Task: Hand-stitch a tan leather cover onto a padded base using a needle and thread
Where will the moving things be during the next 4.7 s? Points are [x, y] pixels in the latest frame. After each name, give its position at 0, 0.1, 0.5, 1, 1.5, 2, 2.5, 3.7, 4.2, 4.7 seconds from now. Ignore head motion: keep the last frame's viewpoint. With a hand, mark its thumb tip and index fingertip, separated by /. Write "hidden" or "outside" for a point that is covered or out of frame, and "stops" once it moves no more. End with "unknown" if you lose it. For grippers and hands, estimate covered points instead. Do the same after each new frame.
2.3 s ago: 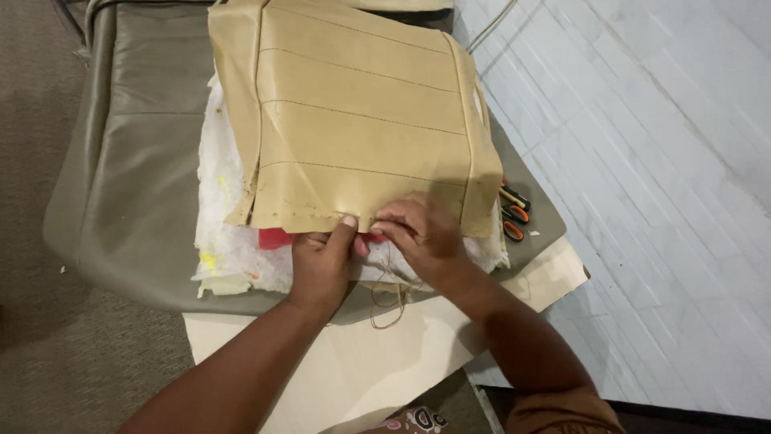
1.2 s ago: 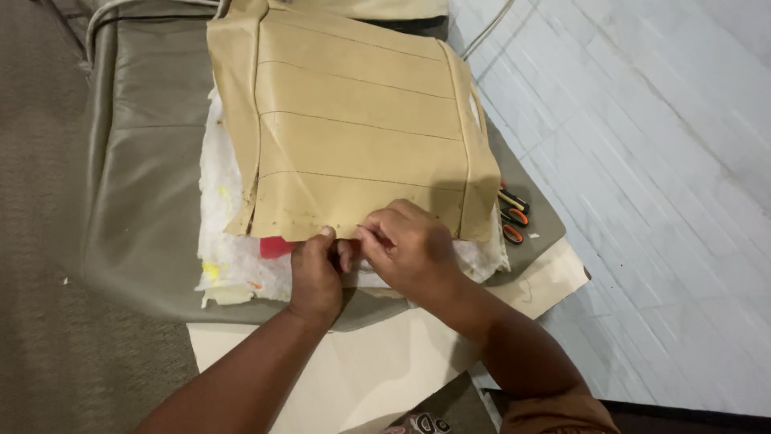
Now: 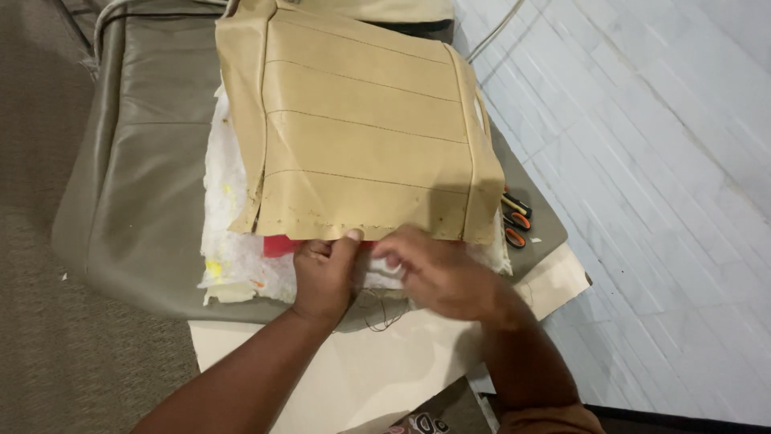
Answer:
needle with tan thread: [381, 295] [388, 247] [376, 229] [365, 230] [369, 226] [358, 221] [364, 221] [319, 215] hidden hidden
left hand: [358, 240]/[349, 272] [356, 239]/[350, 267] [357, 239]/[348, 267] [355, 236]/[348, 265] [337, 225]/[349, 262] [337, 221]/[343, 259] [339, 229]/[342, 259] [329, 224]/[344, 252] [336, 238]/[347, 251] [325, 235]/[340, 253]
right hand: [399, 277]/[380, 257] [400, 244]/[387, 231] [395, 235]/[385, 228] [385, 231]/[374, 233] [387, 222]/[378, 227] [371, 218]/[365, 222] [381, 216]/[370, 213] [329, 217]/[335, 210] [301, 229]/[301, 219] [316, 224]/[315, 225]

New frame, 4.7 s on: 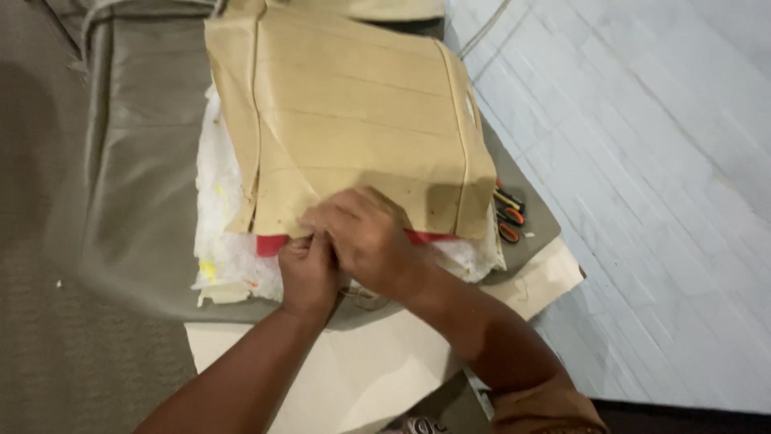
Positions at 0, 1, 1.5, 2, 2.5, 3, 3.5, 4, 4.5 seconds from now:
needle with tan thread: hidden [349, 226] [373, 235] [353, 228] [354, 227] [358, 223] [362, 224] [418, 159] [407, 176]
left hand: [319, 233]/[334, 251] [329, 223]/[342, 257] [326, 222]/[343, 258] [328, 224]/[342, 258] [338, 228]/[354, 260] [352, 230]/[353, 239] [352, 239]/[350, 267] [366, 254]/[364, 280] [389, 185]/[392, 177]
right hand: [308, 219]/[307, 220] [336, 233]/[343, 213] [384, 252]/[389, 249] [360, 227]/[362, 194] [355, 227]/[356, 227] [362, 223]/[361, 226] [350, 209]/[355, 210] [425, 152]/[427, 149] [413, 170]/[411, 172]

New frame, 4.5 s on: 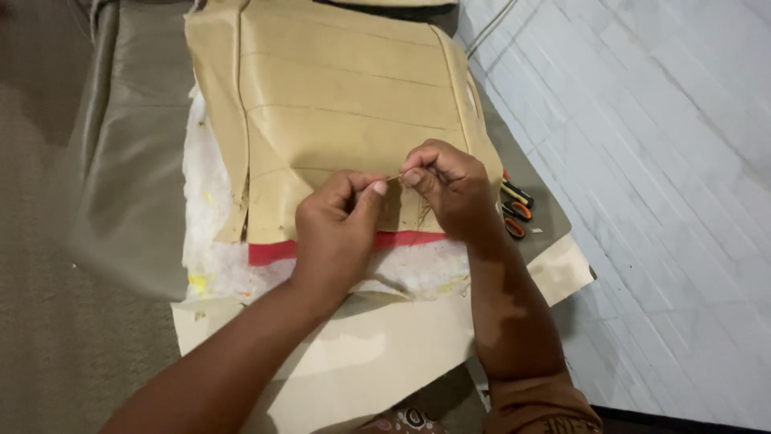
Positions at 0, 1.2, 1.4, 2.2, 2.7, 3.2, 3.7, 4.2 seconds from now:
tan leather cover: [346, 118] [346, 118] [336, 120] [330, 106] [343, 119] [338, 123] stops
needle with tan thread: [399, 177] hidden hidden [375, 180] [387, 199] [401, 216] [394, 220] [404, 225]
white padded base with red layer: [248, 274] [248, 274] [247, 277] [217, 253] [229, 271] stops
left hand: [378, 186]/[382, 178] [407, 245]/[400, 244] [411, 276]/[398, 255] [364, 285]/[356, 280] [401, 288]/[392, 274] [394, 231]/[406, 252] [376, 239]/[391, 255] [376, 247]/[388, 260]
right hand: [405, 170]/[404, 172] [442, 131]/[440, 132] [396, 164]/[413, 130] [390, 177]/[381, 155] [391, 218]/[404, 221] [429, 213]/[402, 197] [427, 234]/[406, 229] [436, 226]/[431, 237]

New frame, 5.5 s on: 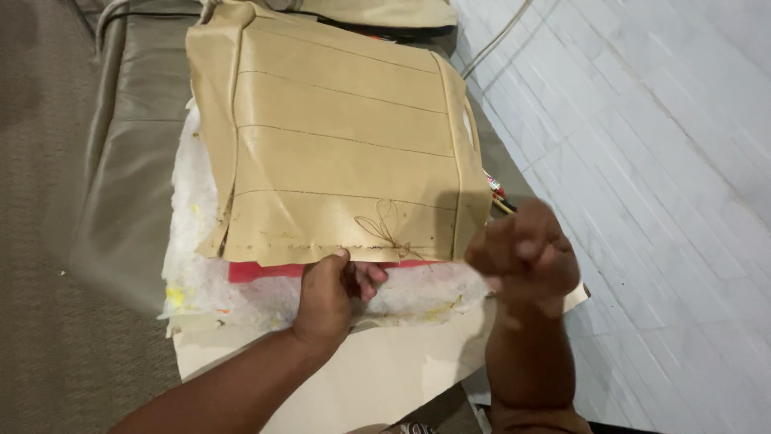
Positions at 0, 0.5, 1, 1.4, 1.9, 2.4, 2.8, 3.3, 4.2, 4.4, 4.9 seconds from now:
needle with tan thread: [395, 241] [391, 278] [382, 263] [413, 248] [405, 294] [428, 316] [427, 309] [424, 311] stops
left hand: [348, 256]/[374, 270] [348, 252]/[374, 271] [388, 279]/[392, 296] [402, 289]/[388, 295] [418, 313]/[400, 293] [439, 376]/[446, 367] [405, 301]/[399, 319] [388, 264]/[382, 280] [377, 249]/[399, 271] [376, 253]/[392, 272] [371, 248]/[394, 274]
right hand: [544, 259]/[532, 250] [398, 312]/[396, 311] [419, 267]/[406, 261] [415, 223]/[416, 223] [386, 286]/[393, 269] [395, 279]/[398, 265] [418, 244]/[395, 236] [439, 262]/[426, 255] [413, 251]/[417, 253] [400, 253]/[408, 255] [401, 250]/[406, 249]

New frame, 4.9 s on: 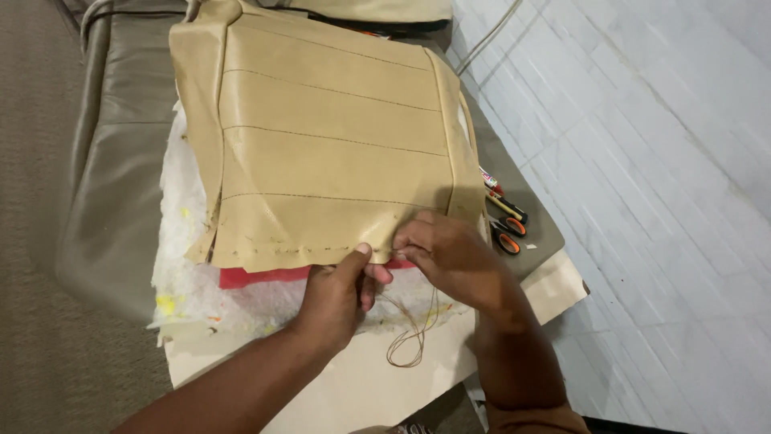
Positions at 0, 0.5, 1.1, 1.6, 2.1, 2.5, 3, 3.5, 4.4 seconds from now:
needle with tan thread: [417, 317] [415, 320] [411, 340] [404, 307] [402, 307] [395, 289] [397, 284] [390, 277] [396, 289]
left hand: [366, 250]/[389, 276] [366, 248]/[386, 280] [364, 258]/[366, 298] [362, 247]/[373, 294] [362, 246]/[375, 292] [393, 274]/[389, 304] [377, 280]/[382, 314] [385, 301]/[390, 306] [372, 281]/[377, 292]
right hand: [395, 252]/[401, 251] [407, 256]/[408, 253] [364, 272]/[362, 277] [384, 277]/[395, 254] [396, 259]/[398, 268] [415, 336]/[405, 322] [399, 303]/[413, 303] [398, 261]/[396, 252] [403, 272]/[400, 271]

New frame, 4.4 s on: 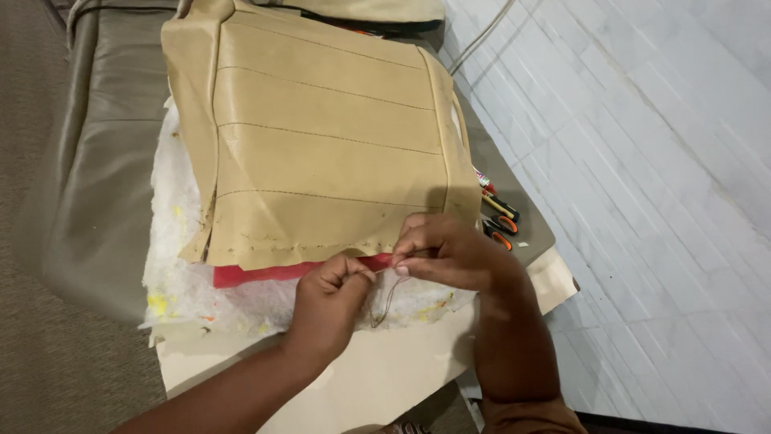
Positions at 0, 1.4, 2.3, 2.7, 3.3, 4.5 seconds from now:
needle with tan thread: [390, 286] [389, 275] [398, 264] [384, 273] [406, 297] [398, 293]
left hand: [366, 278]/[371, 289] [383, 270]/[380, 261] [374, 268]/[373, 284] [370, 266]/[372, 282] [379, 273]/[373, 298] [349, 250]/[360, 280]
right hand: [397, 268]/[394, 267] [386, 263]/[387, 265] [409, 234]/[413, 220] [386, 278]/[387, 274] [406, 242]/[382, 241] [403, 240]/[397, 241]

